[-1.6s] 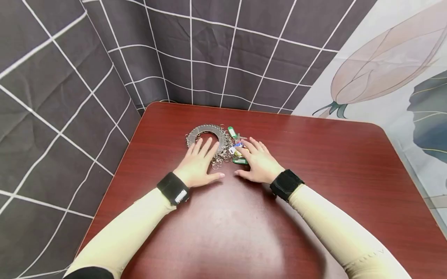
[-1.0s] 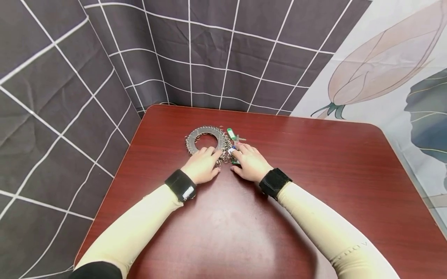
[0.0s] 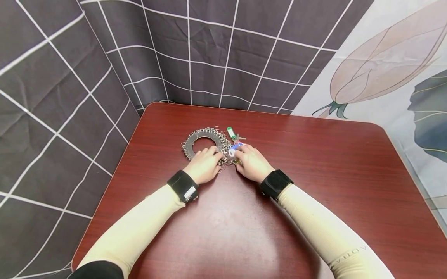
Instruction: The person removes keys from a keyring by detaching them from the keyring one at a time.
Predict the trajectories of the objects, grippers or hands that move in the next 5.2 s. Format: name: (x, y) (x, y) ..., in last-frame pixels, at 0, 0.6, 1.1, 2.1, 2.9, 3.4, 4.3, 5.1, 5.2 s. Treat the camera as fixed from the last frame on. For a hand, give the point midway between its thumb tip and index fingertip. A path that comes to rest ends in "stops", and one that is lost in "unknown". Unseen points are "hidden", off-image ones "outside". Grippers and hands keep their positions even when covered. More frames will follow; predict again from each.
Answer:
left hand: (224, 162) (224, 162) (228, 161) (230, 157) (227, 155) stops
right hand: (241, 162) (242, 161) (241, 159) (238, 157) (234, 158) (231, 158) (230, 156) stops

